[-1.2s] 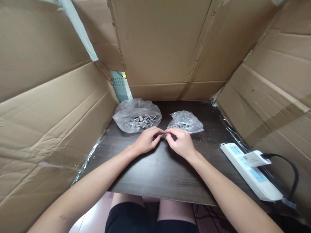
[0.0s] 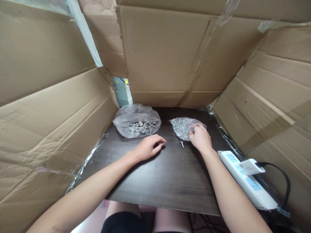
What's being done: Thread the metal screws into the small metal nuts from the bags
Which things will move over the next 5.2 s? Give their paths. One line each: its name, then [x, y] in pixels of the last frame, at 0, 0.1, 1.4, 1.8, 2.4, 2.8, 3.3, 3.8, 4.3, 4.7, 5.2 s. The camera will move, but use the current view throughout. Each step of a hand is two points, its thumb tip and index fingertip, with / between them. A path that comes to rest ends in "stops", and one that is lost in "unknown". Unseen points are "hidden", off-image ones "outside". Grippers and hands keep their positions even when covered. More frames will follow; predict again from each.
metal screw with nuts on it: [164, 144] [164, 143] [165, 144] [164, 145] [164, 143] [160, 137] [161, 135] [160, 138] [161, 137] [161, 139] [161, 140]
small metal nut: hidden hidden hidden hidden hidden [174, 125] [163, 133] [161, 138] stops
left hand: [162, 145]/[166, 143] [162, 145]/[166, 143] [162, 145]/[166, 144] [162, 146]/[167, 144] [161, 145]/[166, 143] [161, 138]/[162, 136] [161, 137]/[161, 132] [160, 139]/[162, 129] [160, 140]/[163, 131] [160, 140]/[163, 132] [160, 141]/[164, 133]
right hand: [192, 129]/[189, 125] [191, 130]/[192, 119] [174, 128]/[175, 120] [178, 124]/[175, 120] [179, 126]/[176, 125] [176, 128]/[171, 128] [165, 136]/[160, 135] [163, 138]/[160, 137] [164, 139]/[160, 137] [162, 139]/[160, 137] [161, 140]/[162, 136]

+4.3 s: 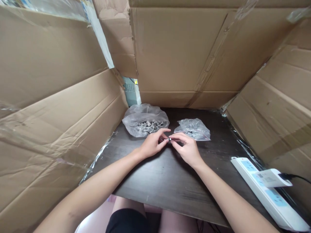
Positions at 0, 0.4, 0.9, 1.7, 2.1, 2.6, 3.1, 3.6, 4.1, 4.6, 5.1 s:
right hand: [171, 141]/[167, 139] [169, 142]/[167, 139] [168, 142]/[169, 138] [170, 141]/[169, 140] [170, 141]/[169, 139] [170, 141]/[170, 138] [170, 141]/[170, 139] [172, 138]/[168, 139] [169, 144]/[164, 137] [169, 144]/[165, 137] [168, 148]/[164, 149]

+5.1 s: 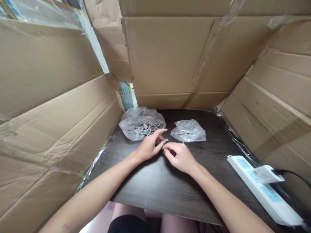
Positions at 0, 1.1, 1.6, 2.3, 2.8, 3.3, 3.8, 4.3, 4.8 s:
right hand: [165, 149]/[161, 152] [172, 144]/[165, 139] [170, 145]/[166, 144] [170, 145]/[166, 142] [170, 146]/[164, 142] [171, 145]/[165, 142] [168, 144]/[166, 141] stops

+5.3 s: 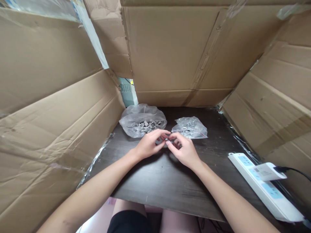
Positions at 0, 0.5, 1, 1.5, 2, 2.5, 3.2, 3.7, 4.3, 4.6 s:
left hand: [164, 142]/[170, 135] [165, 141]/[168, 136] [167, 144]/[165, 138] [167, 144]/[167, 142] [164, 145]/[166, 141] [165, 142]/[165, 140] [166, 141]/[167, 139] stops
right hand: [167, 142]/[168, 141] [167, 141]/[166, 140] [167, 141]/[167, 141] [167, 141]/[166, 142] [167, 144]/[167, 141] [170, 137]/[172, 143] [170, 137]/[171, 146] [164, 148]/[167, 154] [170, 141]/[169, 138] [170, 142]/[168, 143]

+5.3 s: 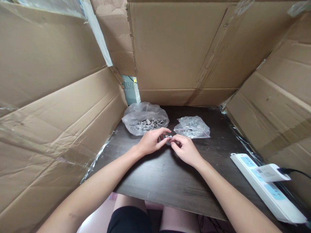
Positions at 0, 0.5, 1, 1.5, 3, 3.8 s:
left hand: [168, 139]/[170, 134] [168, 141]/[170, 137] [169, 141]/[168, 138] stops
right hand: [172, 142]/[170, 145] [174, 139]/[171, 140] [173, 142]/[169, 142] [175, 139]/[170, 140] stops

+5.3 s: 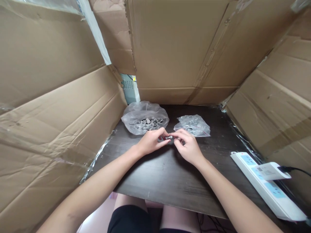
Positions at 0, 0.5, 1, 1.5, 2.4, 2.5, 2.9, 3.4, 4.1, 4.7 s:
right hand: [176, 139]/[168, 137] [176, 139]/[170, 136] [173, 139]/[169, 137] [170, 139]/[168, 140] [172, 139]/[171, 140] [171, 139]/[171, 142] [173, 137]/[173, 142] [172, 136]/[175, 145] [172, 137]/[173, 144] [172, 137]/[172, 143]

